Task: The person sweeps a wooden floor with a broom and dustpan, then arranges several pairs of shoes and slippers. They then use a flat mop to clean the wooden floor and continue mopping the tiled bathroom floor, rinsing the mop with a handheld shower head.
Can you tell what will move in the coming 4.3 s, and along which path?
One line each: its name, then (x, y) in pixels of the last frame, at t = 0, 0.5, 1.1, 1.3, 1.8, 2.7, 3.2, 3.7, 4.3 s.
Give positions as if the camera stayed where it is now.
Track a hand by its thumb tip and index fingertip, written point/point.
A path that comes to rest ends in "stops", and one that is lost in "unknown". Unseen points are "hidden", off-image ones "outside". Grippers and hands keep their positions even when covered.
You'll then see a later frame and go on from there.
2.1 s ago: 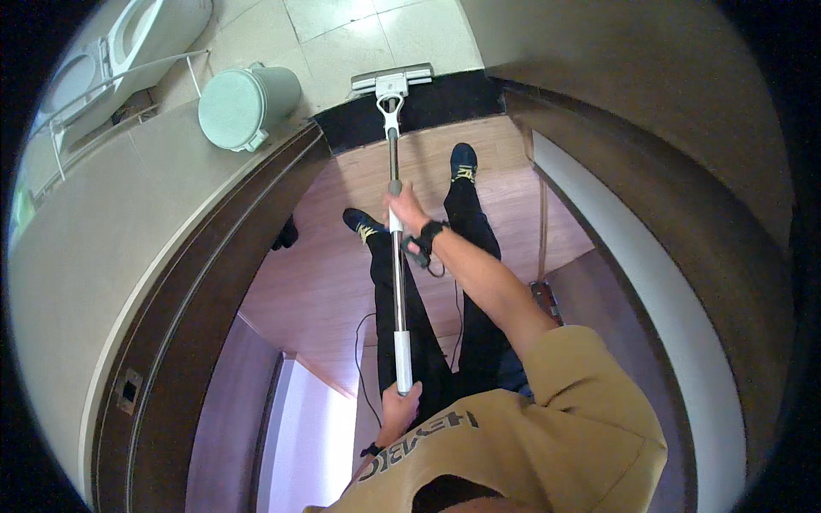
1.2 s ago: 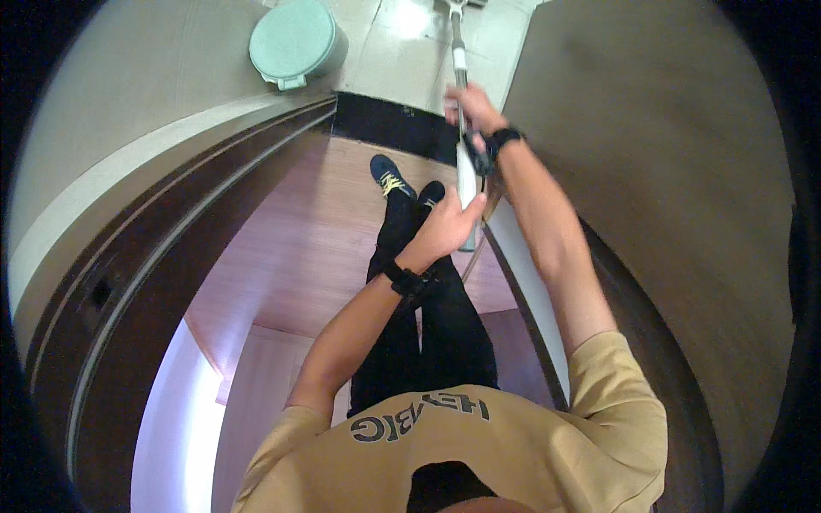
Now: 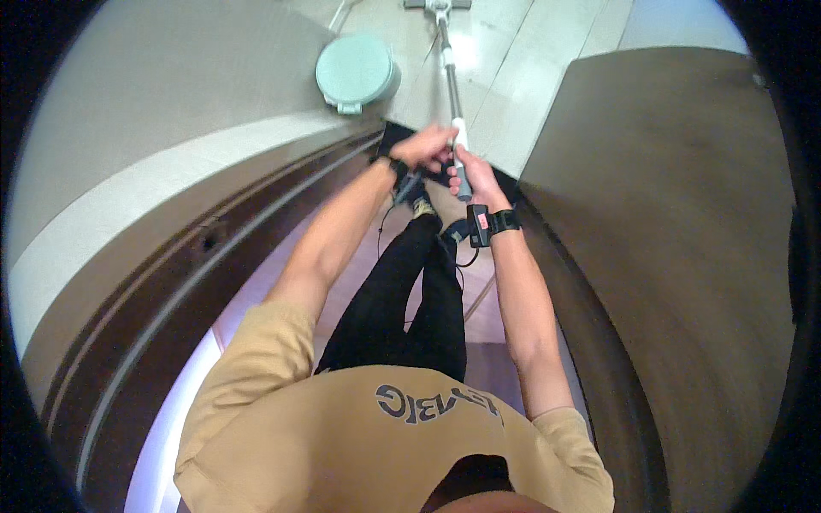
white flat mop with metal handle: (449, 60) (409, 129) (434, 60) outside (452, 146) outside outside hidden hidden
left hand: (458, 136)/(453, 153) (398, 273)/(390, 268) (393, 181)/(380, 188) (459, 92)/(445, 98) (413, 287)/(395, 285) outside outside unknown
right hand: (459, 153)/(451, 165) (390, 216)/(387, 230) (422, 71)/(406, 94) (468, 13)/(459, 29) (445, 145)/(431, 167) outside outside outside outside

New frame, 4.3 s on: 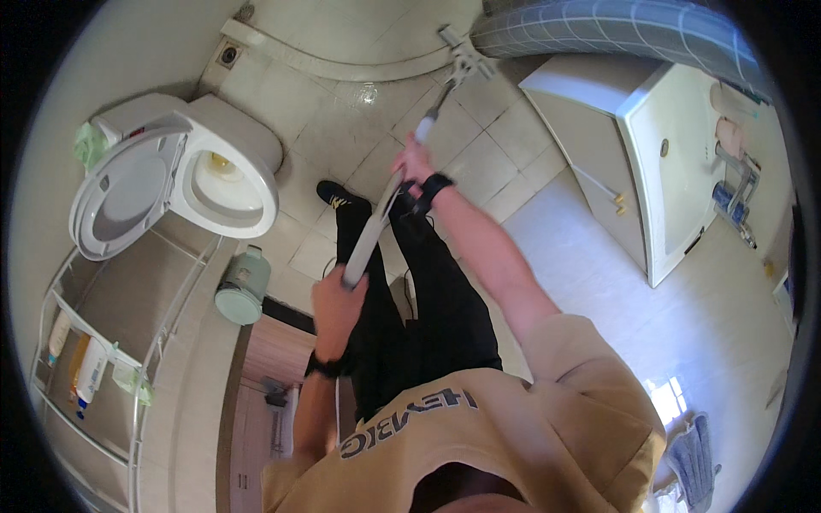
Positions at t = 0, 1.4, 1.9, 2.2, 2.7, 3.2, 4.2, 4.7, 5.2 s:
white flat mop with metal handle: (423, 130) (421, 182) (478, 167) (484, 173) (285, 86) (374, 123) (422, 151) (472, 118) (437, 56)
left hand: (365, 275)/(349, 279) (492, 311)/(494, 299) (498, 171)/(504, 176) (501, 175)/(505, 185) (331, 90)/(337, 103) (413, 135)/(410, 145) (440, 160)/(446, 173) (495, 130)/(491, 137) (472, 58)/(473, 66)
right hand: (415, 128)/(402, 148) (433, 211)/(429, 202) (593, 289)/(588, 255) (594, 281)/(595, 268) (406, 169)/(413, 181) (488, 237)/(489, 245) (522, 273)/(519, 274) (579, 231)/(581, 235) (589, 140)/(602, 144)

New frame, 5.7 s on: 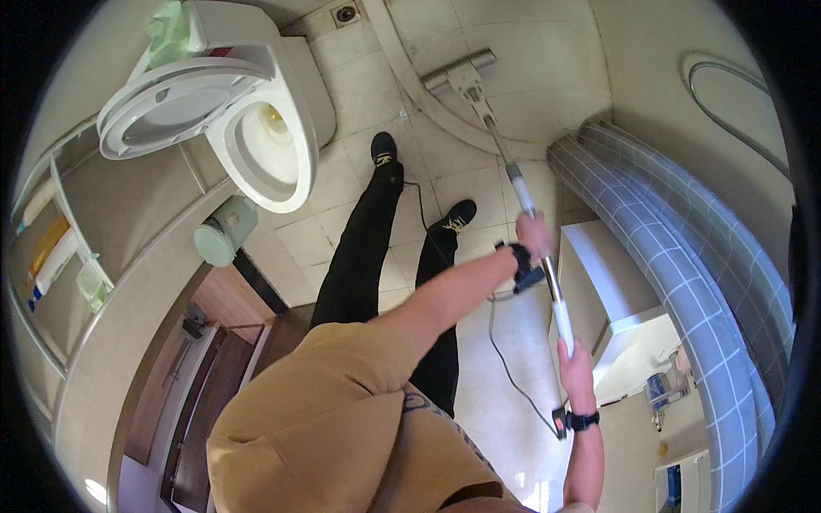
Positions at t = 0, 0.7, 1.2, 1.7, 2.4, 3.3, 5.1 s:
white flat mop with metal handle: (523, 194) (509, 178) (489, 85) (466, 138) (498, 144) (356, 143) (395, 16)
left hand: (540, 209)/(538, 218) (523, 191)/(522, 204) (503, 100)/(504, 110) (473, 181)/(462, 180) (493, 188)/(481, 193) (238, 306)/(231, 273) unknown
right hand: (560, 339)/(565, 343) (543, 320)/(547, 326) (541, 230)/(548, 243) (475, 284)/(476, 291) (461, 283)/(459, 298) (375, 113)/(366, 125) (443, 33)/(423, 37)

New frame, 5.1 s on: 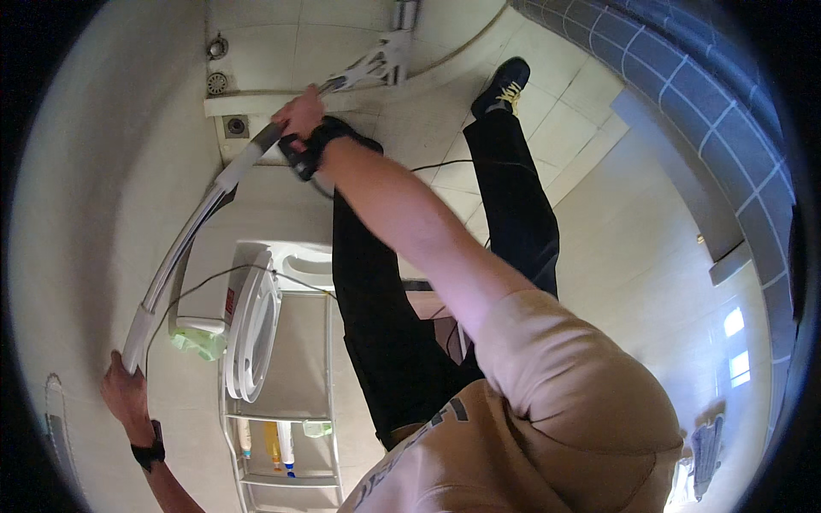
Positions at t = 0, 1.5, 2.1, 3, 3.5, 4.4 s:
white flat mop with metal handle: (241, 164) (337, 87) (370, 149) (451, 80) (460, 79) (421, 61)
left hand: (127, 370)/(117, 359) (195, 328)/(181, 315) (306, 356)/(296, 356) (405, 303)/(393, 299) (429, 306)/(413, 300) (436, 335)/(421, 342)
right hand: (283, 88)/(281, 108) (369, 39)/(380, 46) (411, 60)/(389, 88) (471, 20)/(452, 43) (474, 20)/(459, 36) (414, 0)/(413, 34)

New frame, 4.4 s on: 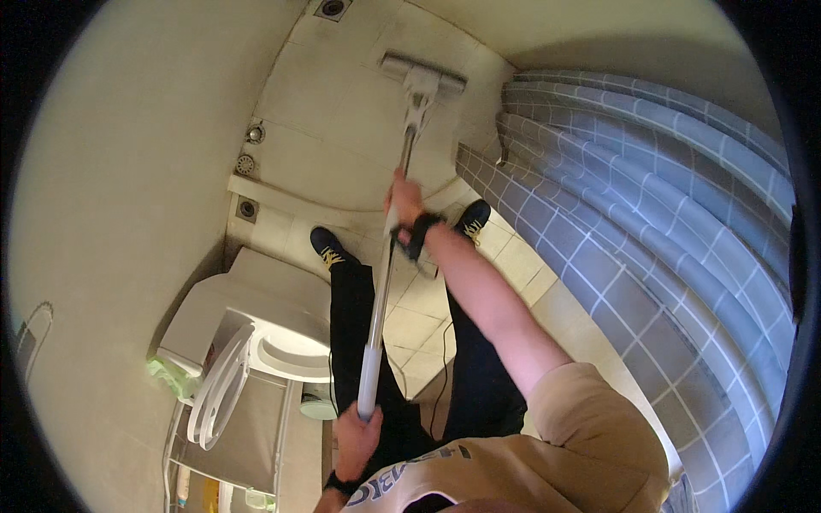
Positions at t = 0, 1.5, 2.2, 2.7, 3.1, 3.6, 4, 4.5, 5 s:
white flat mop with metal handle: (391, 221) (279, 149) (279, 201) (250, 129) (260, 212) (257, 177) (257, 166) (332, 271) (449, 190)
left hand: (374, 408)/(363, 415) (290, 325)/(287, 334) (275, 371)/(272, 377) (229, 277)/(226, 281) (260, 371)/(255, 373) (242, 337)/(240, 342) (242, 328)/(237, 333) (300, 429)/(294, 434) (495, 379)/(493, 379)
right hand: (398, 167)/(392, 194) (290, 107)/(287, 132) (282, 155)/(280, 180) (274, 86)/(270, 108) (268, 163)/(265, 190) (270, 127)/(264, 154) (272, 121)/(263, 145) (340, 218)/(334, 246) (446, 213)/(445, 213)

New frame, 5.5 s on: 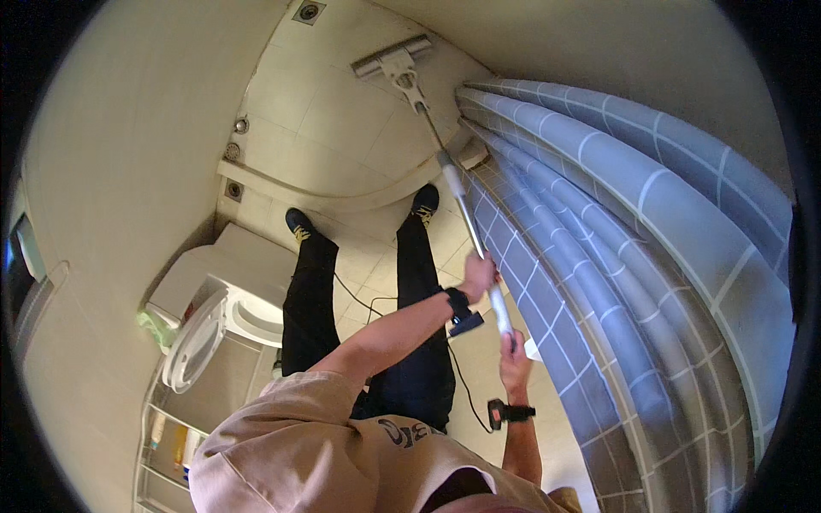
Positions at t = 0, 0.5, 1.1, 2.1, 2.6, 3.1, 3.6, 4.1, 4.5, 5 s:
white flat mop with metal handle: (454, 181) (468, 192) (453, 171) (387, 78) (373, 215) (266, 161) (209, 228) (182, 244) (155, 237) (156, 248)
left hand: (490, 252)/(491, 261) (490, 221)/(492, 231) (476, 198)/(473, 206) (403, 87)/(404, 98) (400, 251)/(400, 250) (311, 262)/(311, 245) (279, 334)/(296, 320) (200, 302)/(209, 301) (173, 294)/(179, 290) (170, 300)/(176, 297)
right hand: (503, 338)/(504, 338) (503, 348)/(508, 347) (490, 325)/(496, 325) (469, 202)/(477, 204) (414, 360)/(427, 356) (306, 305)/(316, 300) (272, 358)/(281, 346) unknown

